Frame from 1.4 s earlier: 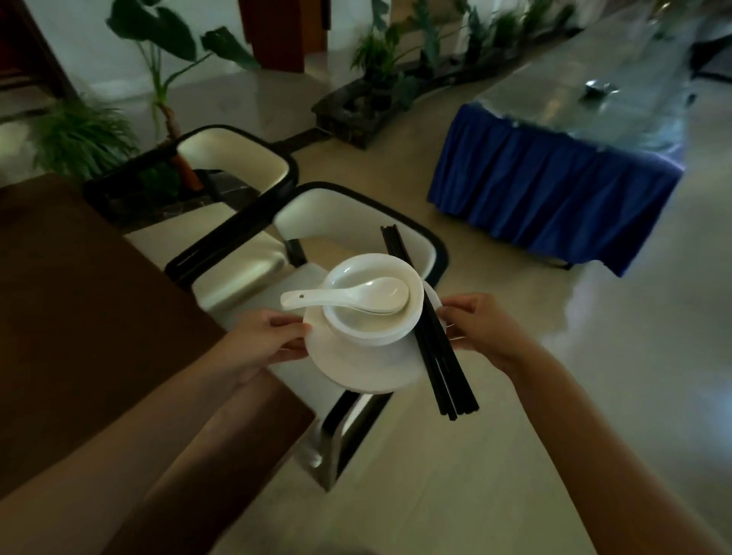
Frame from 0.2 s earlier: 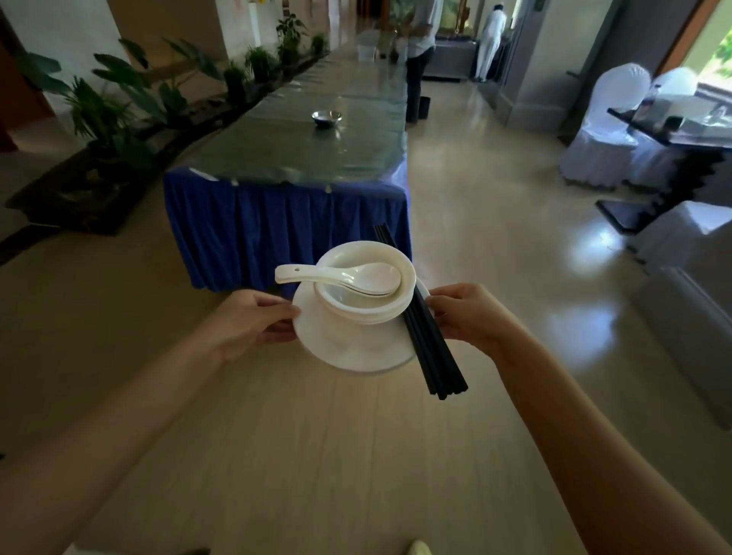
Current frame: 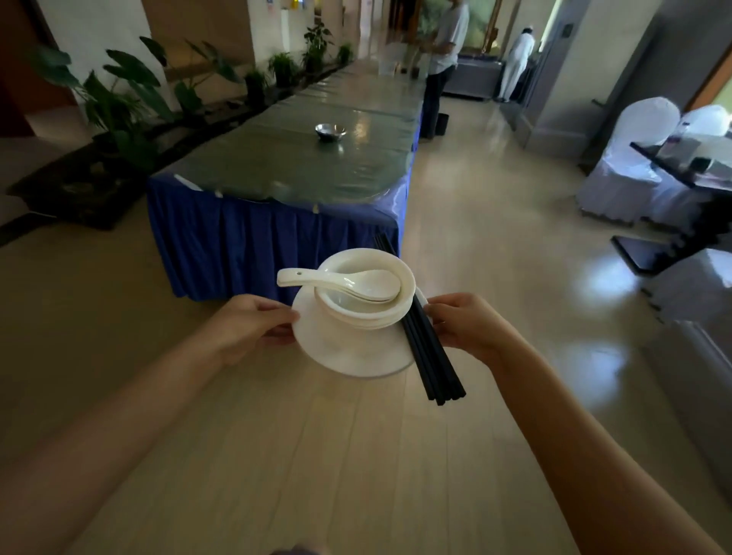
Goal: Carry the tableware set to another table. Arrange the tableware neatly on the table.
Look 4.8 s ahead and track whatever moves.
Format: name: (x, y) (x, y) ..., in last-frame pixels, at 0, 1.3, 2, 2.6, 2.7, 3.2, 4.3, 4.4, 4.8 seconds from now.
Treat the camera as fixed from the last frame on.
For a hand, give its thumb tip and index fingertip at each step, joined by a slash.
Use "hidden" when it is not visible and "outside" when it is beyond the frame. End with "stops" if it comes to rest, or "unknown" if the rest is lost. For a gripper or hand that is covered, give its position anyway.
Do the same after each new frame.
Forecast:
stack of white plates: (360, 323) (432, 146) (386, 126) (355, 148) (352, 150) (348, 160) stops
stack of small white bowls: (365, 288) (435, 127) (387, 109) (353, 134) (350, 137) (347, 148) stops
stacked white ceramic spoons: (345, 283) (430, 125) (383, 108) (352, 135) (348, 138) (346, 148) stops
bundle of black chopsticks: (419, 324) (462, 125) (406, 103) (364, 126) (361, 129) (356, 139) (356, 137) (357, 137) (357, 119)
left hand: (303, 310)/(308, 311) (411, 148)/(413, 147) (372, 128)/(372, 127) (348, 153)/(347, 151) (345, 155)/(345, 152) (341, 163)/(341, 160) (370, 155)/(369, 153) (369, 154)/(369, 153) (366, 139)/(367, 140)
right hand: (427, 307)/(415, 310) (450, 137)/(446, 142) (396, 119)/(395, 117) (359, 140)/(355, 141) (356, 143)/(352, 143) (352, 153)/(348, 155) (329, 147)/(329, 150) (330, 147)/(330, 149) (329, 126)/(329, 125)

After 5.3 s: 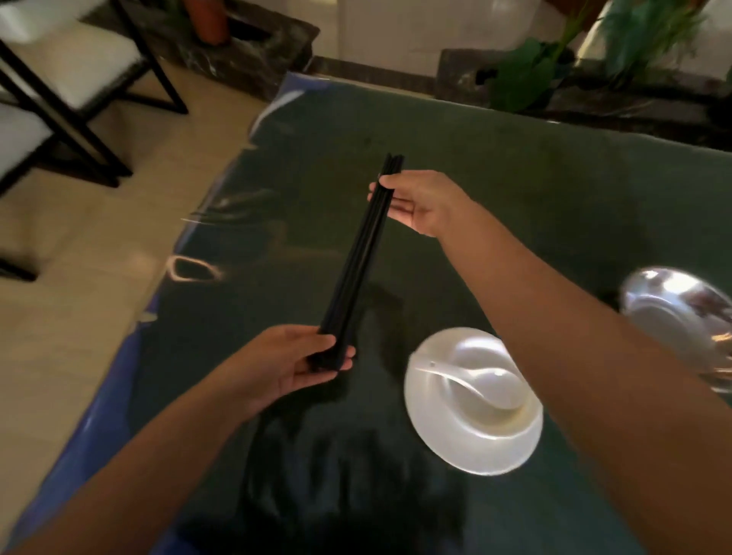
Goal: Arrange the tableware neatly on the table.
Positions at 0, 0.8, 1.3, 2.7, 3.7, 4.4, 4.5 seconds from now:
stacked white ceramic spoons: (474, 380) hidden hidden (472, 387) (364, 259) stops
bundle of black chopsticks: (359, 262) (291, 267) (293, 259) (292, 268) stops
left hand: (330, 342)/(347, 344) (259, 311)/(267, 313) (293, 313)/(263, 280) (431, 369)/(445, 371) (350, 289)/(356, 286) (412, 377)/(409, 336) (422, 409)/(429, 366)
right hand: (378, 187)/(382, 180) (314, 215)/(318, 214) (318, 226)/(323, 226) (508, 372)/(492, 367) (369, 229)/(368, 227) (501, 349)/(494, 318) (514, 376)/(505, 336)

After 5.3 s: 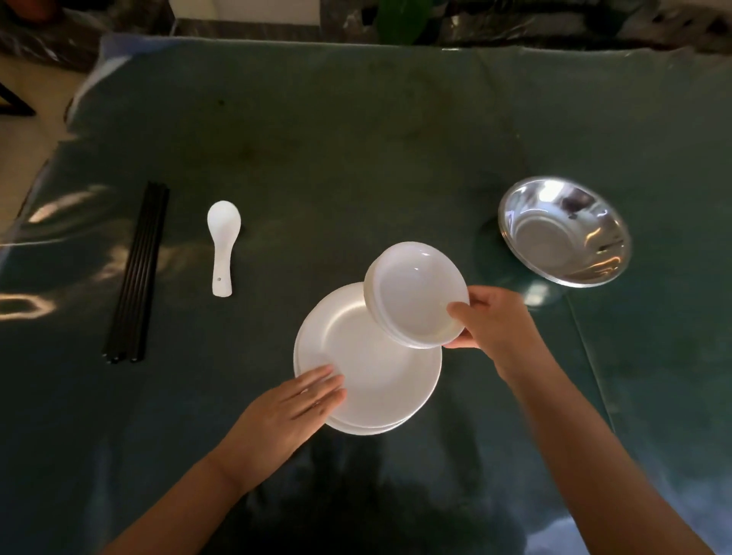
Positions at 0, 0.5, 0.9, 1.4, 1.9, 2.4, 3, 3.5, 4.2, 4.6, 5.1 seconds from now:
stack of white plates: (368, 358) (423, 305) (431, 293) (429, 294) (428, 293) (428, 278) (425, 250) (421, 238) (419, 226) stops
stack of small white bowls: (416, 294) (422, 244) (302, 224) (300, 229) (301, 229) (301, 229) (301, 229) (301, 229) (301, 229) (299, 229) (298, 223)
left hand: (318, 405)/(340, 390) (387, 357)/(404, 335) (399, 351)/(413, 329) (397, 348)/(409, 329) (398, 348)/(406, 330) (396, 322)/(403, 311) (377, 277)/(373, 271) (380, 260)/(379, 255) (357, 271)/(359, 272) (267, 242)/(266, 242) (272, 235)/(267, 235)
right hand: (451, 308)/(441, 301) (455, 257)/(446, 252) (338, 223)/(333, 220) (328, 231)/(330, 226) (457, 335)/(455, 310) (453, 327)/(442, 312) (476, 277)/(475, 277) (465, 266)/(465, 261) (453, 275)/(451, 276) (335, 252)/(334, 251) (341, 228)/(339, 235)

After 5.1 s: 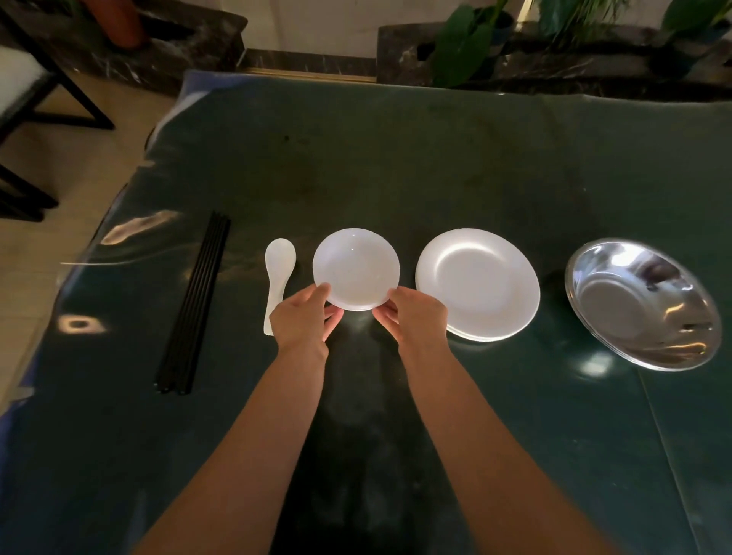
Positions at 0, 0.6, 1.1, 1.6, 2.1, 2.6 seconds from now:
stacked white ceramic spoons: (277, 280) (277, 280) (277, 276) (273, 267) (261, 265) (261, 265)
bundle of black chopsticks: (196, 302) (196, 302) (196, 302) (196, 302) (203, 289) (214, 285)
left hand: (330, 280)/(325, 280) (301, 310)/(293, 287) (272, 345)/(282, 319) (263, 329)/(272, 311) (198, 395)/(222, 345) (198, 382)/(222, 348)
right hand: (398, 277)/(394, 282) (385, 252)/(388, 243) (287, 242)/(263, 227) (278, 224)/(264, 231) (233, 240)/(218, 209) (203, 290)/(188, 255)

